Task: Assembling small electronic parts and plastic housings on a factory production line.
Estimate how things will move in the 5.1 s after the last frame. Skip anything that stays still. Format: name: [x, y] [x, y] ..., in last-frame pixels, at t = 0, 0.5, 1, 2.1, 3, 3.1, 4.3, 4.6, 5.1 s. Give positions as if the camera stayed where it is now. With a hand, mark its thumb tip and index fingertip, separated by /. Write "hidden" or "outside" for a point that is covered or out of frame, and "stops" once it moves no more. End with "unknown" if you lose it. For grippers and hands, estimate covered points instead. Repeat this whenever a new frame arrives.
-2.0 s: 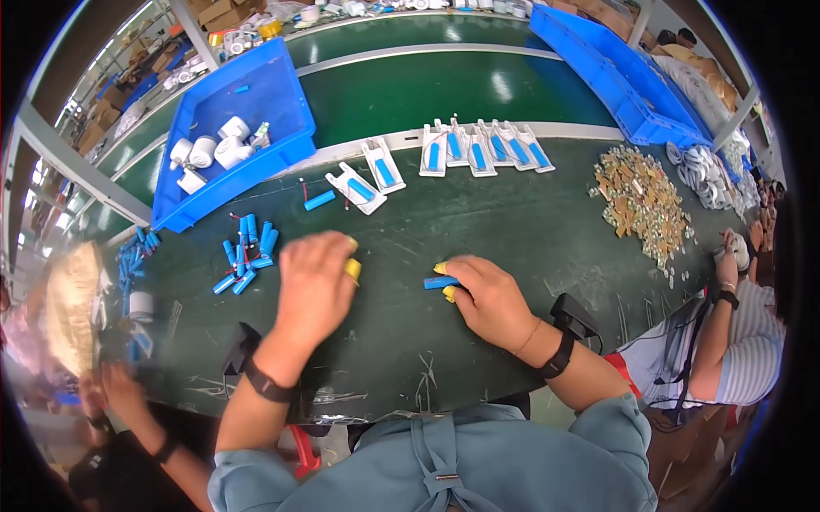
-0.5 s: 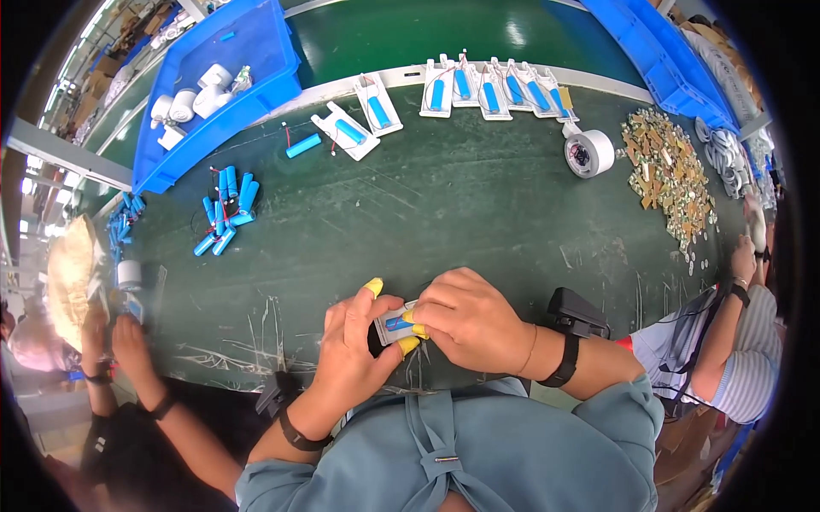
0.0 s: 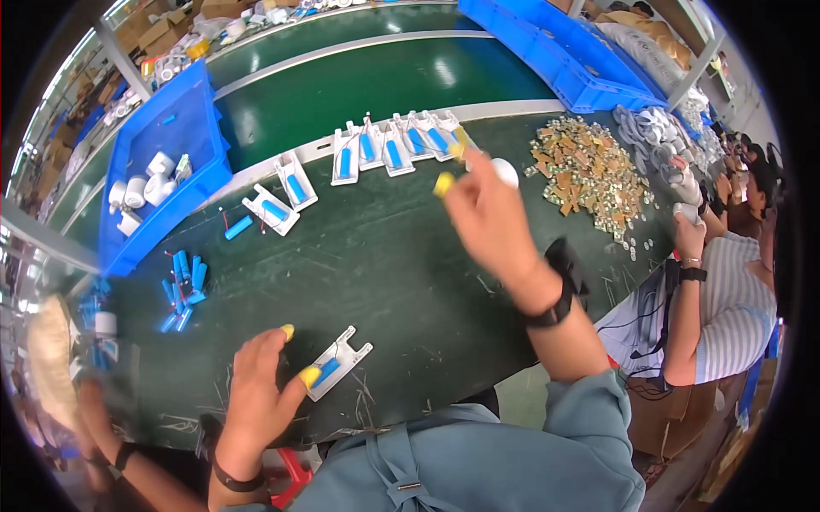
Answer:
blue cylindrical battery: [325, 372] [320, 369] [320, 369] [320, 369] [333, 360] [330, 361] [319, 354] [316, 372] [312, 377]
white plastic handle shell: [334, 365] [322, 363] [322, 363] [322, 363] [342, 351] [342, 350] [313, 376] stops
white fan head with wired circuit board: [504, 174] [492, 190] [455, 269] [381, 286] [387, 263] stops
left hand: [301, 376]/[288, 332] [313, 342]/[320, 316] [300, 363]/[306, 342] [283, 372]/[290, 361] [333, 371]/[329, 348] [333, 371]/[328, 347] [309, 396]/[289, 361] [321, 399]/[297, 365] [319, 411]/[285, 359]
right hand: [444, 192]/[453, 157] [477, 164]/[476, 169] [438, 316]/[418, 314] [354, 347]/[344, 344] [362, 357]/[344, 337] [362, 356]/[345, 338] [348, 357]/[331, 344] [342, 369]/[326, 363] [347, 375]/[326, 362]

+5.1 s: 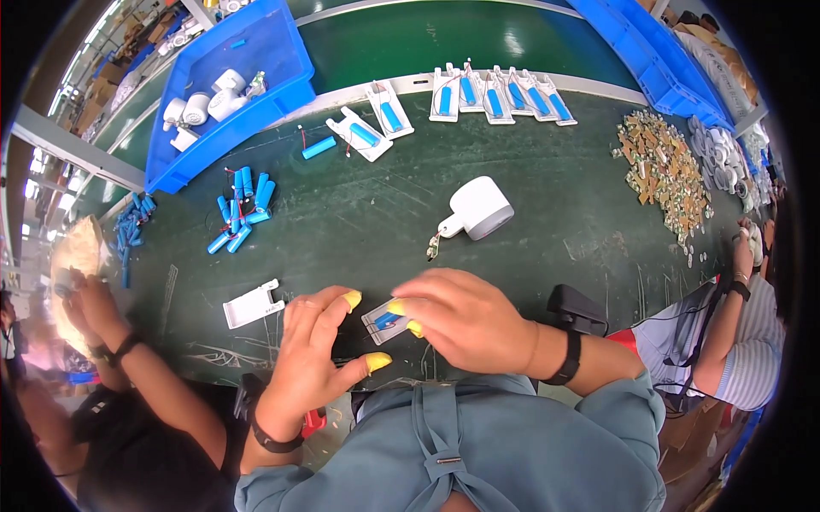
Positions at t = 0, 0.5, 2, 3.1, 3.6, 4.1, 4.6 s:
blue cylindrical battery: [389, 319] [409, 307] hidden [378, 299] [395, 297] hidden hidden
white plastic handle shell: [388, 321] [408, 313] [443, 290] [401, 309] [396, 280] [393, 267] [398, 264]
white fan head with wired circuit board: [480, 209] [482, 208] [474, 219] [472, 220] [469, 223] stops
left hand: [378, 359]/[356, 296] [374, 326]/[393, 315] [413, 312]/[418, 282] [390, 303]/[396, 288] [401, 309]/[410, 287] [403, 312]/[416, 294] [397, 312]/[411, 288]
right hand: [420, 322]/[404, 305] [428, 255]/[425, 266] [435, 316]/[428, 306] [446, 290]/[444, 292] [442, 297]/[427, 301] [444, 304]/[433, 307] [437, 307]/[423, 310]

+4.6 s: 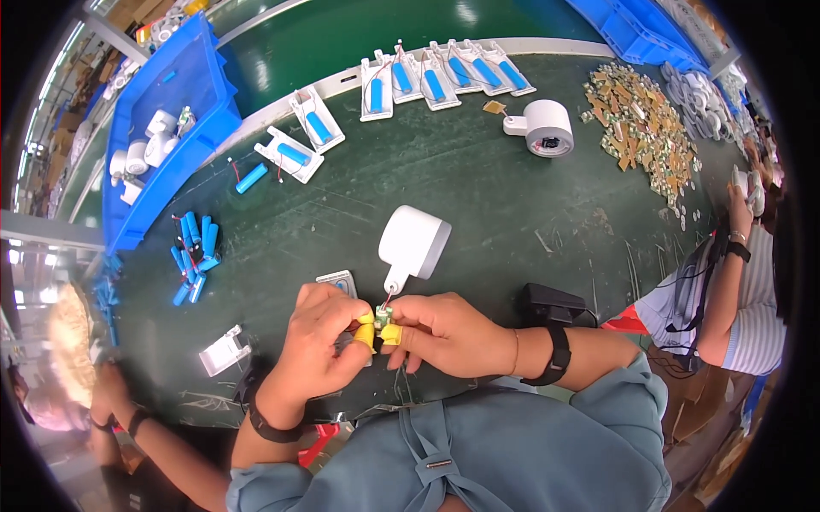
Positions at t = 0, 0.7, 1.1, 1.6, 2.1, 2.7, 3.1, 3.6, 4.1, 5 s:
blue cylindrical battery: hidden [340, 296] [339, 292] [203, 316] [171, 324] [146, 330] [134, 333] stops
white plastic handle shell: [343, 297] [348, 303] [347, 305] [207, 334] [165, 332] [132, 330] stops
white fan head with wired circuit board: [414, 242] [399, 250] [408, 244] [267, 345] [113, 313] [111, 320] stops
white plastic handle shell: [224, 351] [224, 351] [224, 351] [224, 351] [224, 351] [224, 351] [224, 351] [224, 351] [224, 351] [383, 355]
blue cylindrical battery: hidden hidden hidden hidden hidden hidden [246, 281] [201, 307] [366, 406] [385, 360]
blue cylindrical battery: hidden hidden hidden hidden hidden hidden [267, 267] [282, 275] stops
bunch of blue batteries: [193, 256] [193, 256] [193, 256] [193, 256] [193, 256] [175, 289] [249, 224] [164, 246] stops
left hand: [359, 340]/[367, 314] [350, 349]/[367, 330] [340, 335]/[353, 316] [193, 342]/[194, 326] [141, 311]/[130, 293] [153, 323]/[136, 316] [190, 277]/[187, 252] [187, 315]/[185, 290] [334, 427]/[352, 392] [394, 366]/[358, 314]
right hand: [399, 329]/[386, 333] [386, 337]/[373, 348] [387, 340]/[373, 353] [400, 343]/[381, 344] [403, 336]/[383, 337] [397, 344]/[377, 337] [379, 340]/[359, 331] [384, 342]/[368, 332] [369, 423]/[343, 416] [419, 353]/[394, 350]

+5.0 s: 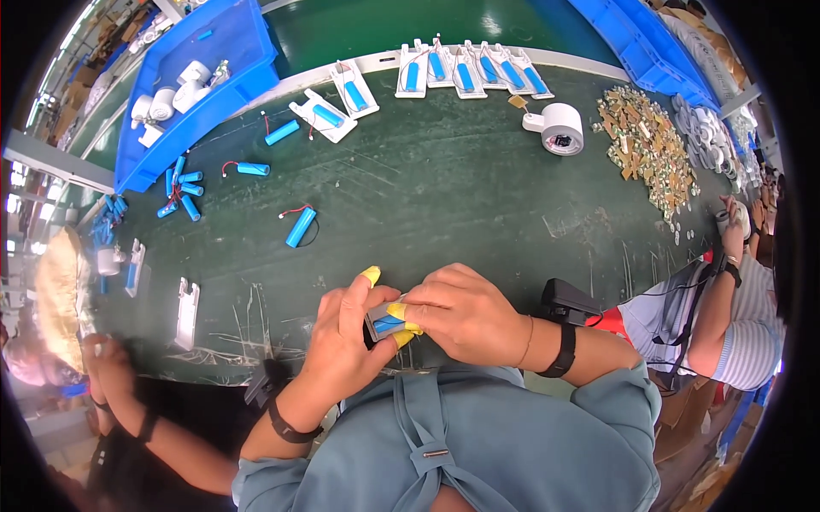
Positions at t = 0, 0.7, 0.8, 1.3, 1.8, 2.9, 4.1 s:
white plastic handle shell: [387, 320] [378, 184] [371, 157] stops
blue cylindrical battery: [389, 324] [366, 194] [363, 166] stops
white plastic handle shell: [187, 314] [187, 314] [187, 314] [221, 313] [378, 280] [355, 304] [346, 295]
blue cylindrical battery: [301, 227] [301, 227] [301, 227] [306, 241] [393, 317] [354, 306] [332, 306]
white fan head with wired circuit board: [561, 129] [561, 129] [561, 129] [561, 129] [561, 129] [561, 129] [540, 123]
left hand: [395, 335]/[373, 269] [372, 246]/[349, 185] [287, 235]/[262, 188] [222, 341]/[199, 317] [383, 330]/[389, 304] [347, 331]/[323, 286] [344, 252]/[350, 237]
right hand: [423, 320]/[402, 311] [468, 262]/[443, 239] [465, 263]/[441, 242] [324, 241]/[310, 234] [413, 315]/[395, 306] [391, 304]/[378, 293] [481, 100]/[480, 111]

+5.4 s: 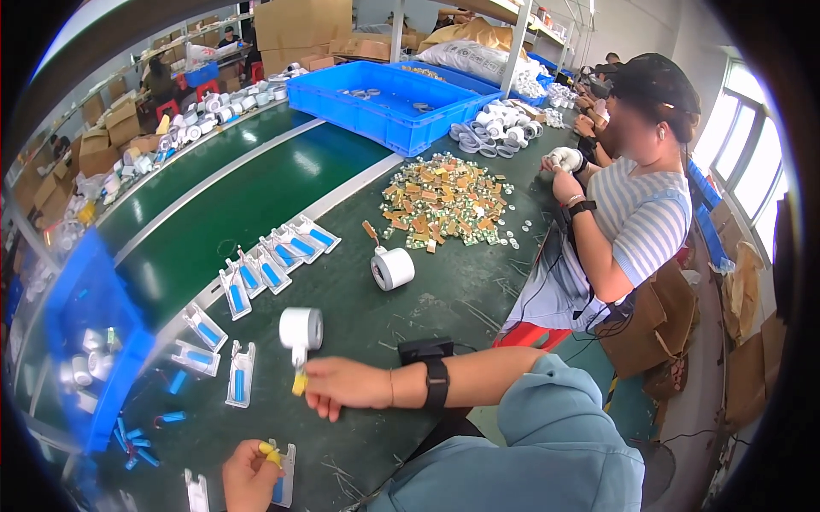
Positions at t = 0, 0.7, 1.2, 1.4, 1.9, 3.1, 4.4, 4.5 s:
white plastic handle shell: [283, 476] [289, 467] [289, 459] [298, 463] [291, 452] hidden [278, 438] [278, 438]
white fan head with wired circuit board: [301, 329] [286, 378] [286, 378] [287, 378] [286, 373] [283, 384] stops
left hand: [272, 463]/[270, 449] [279, 454]/[277, 444] [293, 456]/[288, 442] [294, 458]/[290, 444] [279, 449]/[277, 434] [302, 463]/[291, 447] [290, 454]/[282, 438] [290, 454]/[283, 439]
right hand: [302, 381]/[306, 395] [299, 446]/[305, 446] [302, 447]/[310, 445] [304, 447]/[312, 446] [310, 428]/[300, 427] [307, 442]/[311, 448] [315, 437]/[308, 442] [315, 437]/[307, 442]

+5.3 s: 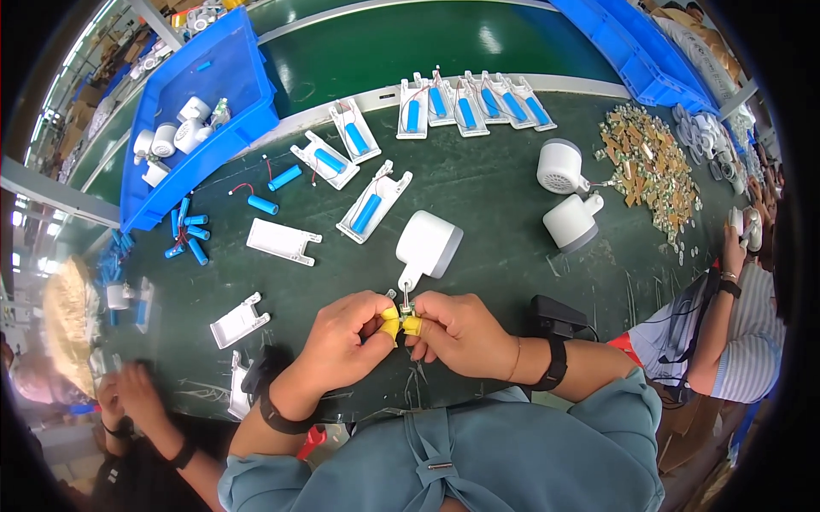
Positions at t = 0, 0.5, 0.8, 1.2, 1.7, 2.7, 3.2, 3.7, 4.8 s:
white plastic handle shell: [382, 305] [387, 310] [381, 351] [377, 351] [380, 362] [359, 351] [349, 347] [366, 341] [157, 277]
blue cylindrical battery: hidden hidden hidden [364, 366] [359, 365] [349, 364] [340, 359] [353, 360] [159, 285]
white fan head with wired circuit board: [429, 244] [425, 247] [425, 247] [430, 242] [430, 248] [411, 255] [396, 254] [413, 265] [125, 278]
left hand: [384, 334]/[391, 314] [384, 336]/[392, 314] [380, 333]/[390, 318] [379, 326]/[389, 308] [385, 333]/[396, 315] [355, 337]/[377, 318] [347, 333]/[364, 315] [356, 323]/[363, 303] [362, 231]/[356, 194]
right hand: [420, 322]/[411, 328] [419, 326]/[412, 329] [419, 325]/[418, 327] [416, 322]/[405, 323] [417, 326]/[407, 322] [400, 333]/[383, 340] [395, 343]/[385, 351] [431, 344]/[419, 354] [422, 331]/[411, 337]

